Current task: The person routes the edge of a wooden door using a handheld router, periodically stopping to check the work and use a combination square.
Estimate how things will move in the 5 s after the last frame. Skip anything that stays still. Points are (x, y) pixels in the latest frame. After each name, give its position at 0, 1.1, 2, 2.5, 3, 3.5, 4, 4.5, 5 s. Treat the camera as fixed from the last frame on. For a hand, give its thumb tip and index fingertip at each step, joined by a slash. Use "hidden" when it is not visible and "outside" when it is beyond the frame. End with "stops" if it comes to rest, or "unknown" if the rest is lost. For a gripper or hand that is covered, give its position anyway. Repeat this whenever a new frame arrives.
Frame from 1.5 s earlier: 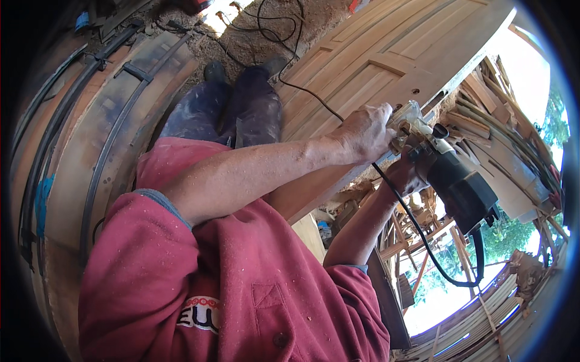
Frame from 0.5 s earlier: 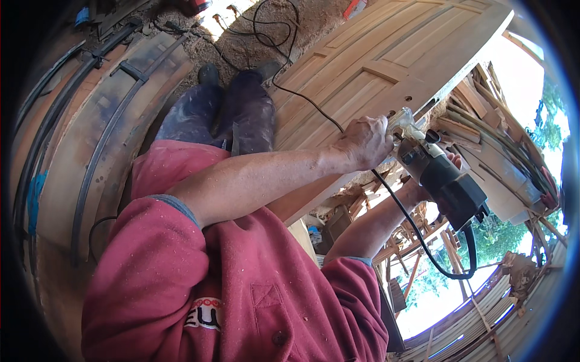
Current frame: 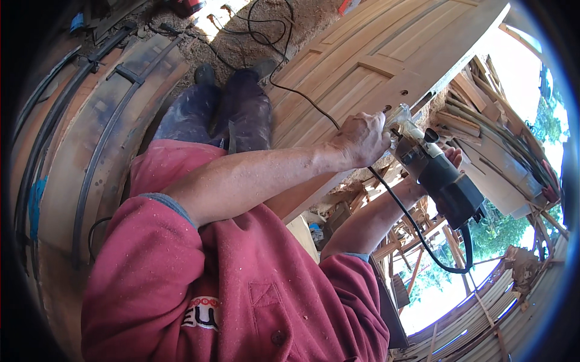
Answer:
black corded trim router with edge guide: (435, 172) (436, 172) (434, 173) (432, 172) (431, 171) (423, 162) (375, 140) (400, 147) (423, 160)
left hand: (388, 135)/(373, 129) (389, 132)/(373, 125) (390, 136)/(373, 131) (389, 137)/(371, 131) (388, 134)/(367, 130) (381, 131)/(369, 128) (345, 128)/(351, 117) (359, 123)/(369, 117) (374, 135)/(374, 124)
right hand: (444, 160)/(455, 153) (449, 158)/(453, 149) (393, 163)/(398, 160) (398, 162)/(400, 156) (400, 167)/(404, 160) (401, 167)/(396, 158) (386, 162)/(389, 142) (393, 166)/(405, 159) (394, 163)/(403, 156)

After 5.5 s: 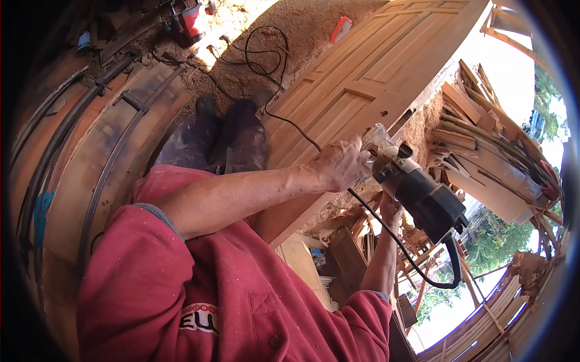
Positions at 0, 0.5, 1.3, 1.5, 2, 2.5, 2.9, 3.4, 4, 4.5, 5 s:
black corded trim router with edge guide: (411, 186) (412, 188) (420, 183) (422, 185) (426, 186) (423, 184) (417, 184) (407, 172) (442, 151) (428, 153) (443, 198)
left hand: (368, 157)/(351, 153) (368, 153)/(350, 154) (369, 168)/(371, 146) (370, 174)/(382, 147) (367, 176)/(387, 152) (367, 174)/(359, 137) (369, 163)/(395, 110) (398, 190)/(427, 170) (445, 194)/(453, 161) (442, 200)/(444, 166) (434, 231)/(458, 193)
right hand: (384, 188)/(400, 179) (383, 190)/(403, 181) (378, 173)/(407, 153) (380, 168)/(407, 151) (391, 175)/(410, 152) (379, 173)/(409, 155) (377, 176)/(404, 151) (363, 180)/(389, 167) (405, 239)/(414, 226) (390, 244)/(398, 228) (389, 185)/(405, 178)

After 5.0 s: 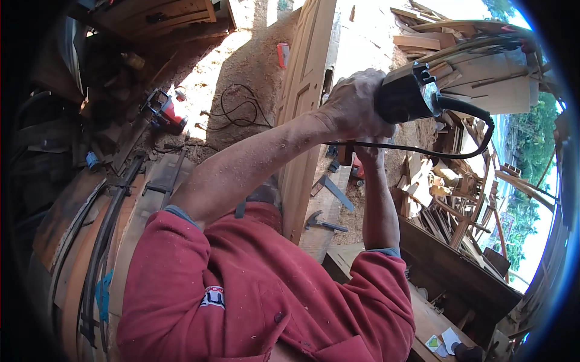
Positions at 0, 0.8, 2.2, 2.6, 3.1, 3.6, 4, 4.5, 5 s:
black corded trim router with edge guide: (385, 101) (367, 115) (369, 114) (370, 115) (370, 112) (369, 110) (366, 116) (350, 122) (323, 122)
left hand: (391, 126)/(386, 87) (307, 132)/(306, 137) (316, 124)/(310, 133) (320, 108)/(313, 107) (323, 104)/(316, 107) (322, 107)/(313, 108) (325, 103)/(317, 104) (316, 112)/(312, 104) (306, 129)/(309, 111)
right hand: (346, 127)/(352, 113) (333, 127)/(348, 106) (334, 122)/(359, 99) (327, 124)/(352, 99) (330, 122)/(355, 98) (328, 123)/(355, 97) (334, 122)/(342, 103) (356, 150)/(361, 131) (359, 141)/(361, 126)

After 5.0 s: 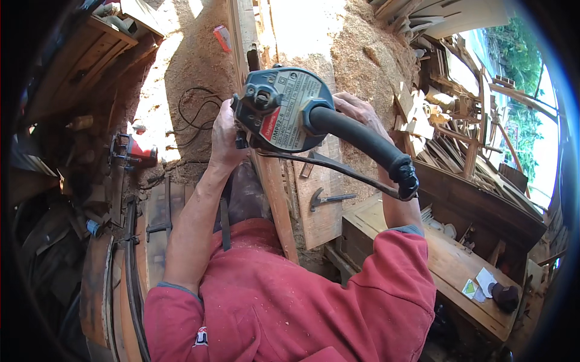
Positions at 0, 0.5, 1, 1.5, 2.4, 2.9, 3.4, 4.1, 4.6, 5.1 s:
black corded trim router with edge guide: (276, 113) (250, 114) (233, 114) (300, 88) (324, 49) (333, 46) (334, 49) (321, 42) (323, 52) (304, 74)
left hand: (259, 131)/(254, 109) (255, 127)/(248, 105) (223, 124)/(229, 109) (262, 113)/(255, 102) (271, 100)/(263, 87) (268, 101)/(269, 91) (270, 95)/(268, 88) (262, 92)/(260, 82) (267, 95)/(264, 85) (256, 103)/(256, 88)
right hand: (330, 118)/(327, 99) (324, 119)/(319, 98) (317, 101)/(305, 109) (340, 101)/(326, 95) (334, 108)/(341, 83) (336, 100)/(332, 84) (336, 99)/(335, 83) (336, 97)/(334, 80) (339, 101)/(336, 81) (326, 94)/(321, 103)

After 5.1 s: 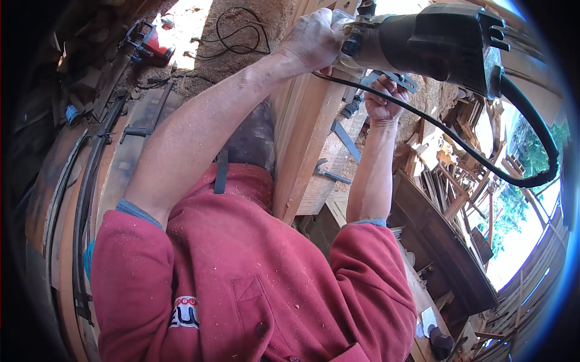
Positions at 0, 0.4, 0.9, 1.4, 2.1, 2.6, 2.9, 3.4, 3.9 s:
black corded trim router with edge guide: (403, 43) (400, 43) (375, 39) (362, 35) (396, 55) (444, 44) (436, 42) (448, 59) (454, 76)
left hand: (345, 37)/(352, 25) (344, 35)/(341, 30) (331, 40)/(338, 25) (323, 47)/(336, 29) (339, 37)/(346, 25) (348, 45)/(352, 46) (342, 46)/(351, 46) (352, 52)/(337, 60) (351, 46)/(335, 59)
right hand: (404, 74)/(397, 78) (390, 77)/(388, 69) (389, 80)/(396, 64) (391, 93)/(401, 74) (399, 93)/(404, 82) (409, 86)/(415, 72) (407, 83)/(415, 70) (410, 91)/(416, 77) (415, 101)/(418, 97)

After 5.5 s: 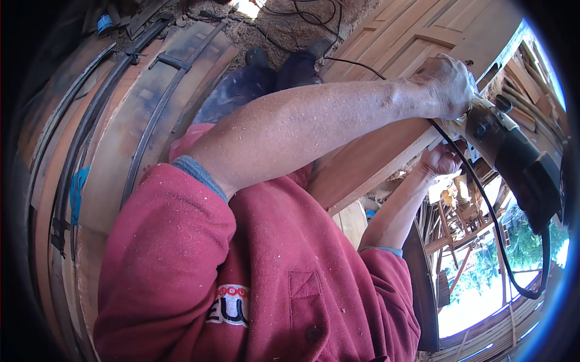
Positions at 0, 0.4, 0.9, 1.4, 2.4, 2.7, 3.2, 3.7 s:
black corded trim router with edge guide: (511, 152) (510, 156) (506, 152) (506, 150) (497, 147) (485, 132) (473, 61) hidden
left hand: (461, 104)/(455, 95) (471, 96)/(454, 88) (467, 95)/(457, 87) (464, 91)/(456, 86) (456, 89)/(450, 84) (455, 98)/(489, 71) (487, 138)/(515, 105) unknown
right hand: (465, 147)/(468, 137) (466, 144)/(468, 125) (466, 145)/(466, 121) (473, 141)/(470, 119) (473, 145)/(476, 124) (467, 142)/(469, 125) (468, 126)/(466, 128) (345, 159)/(335, 165)

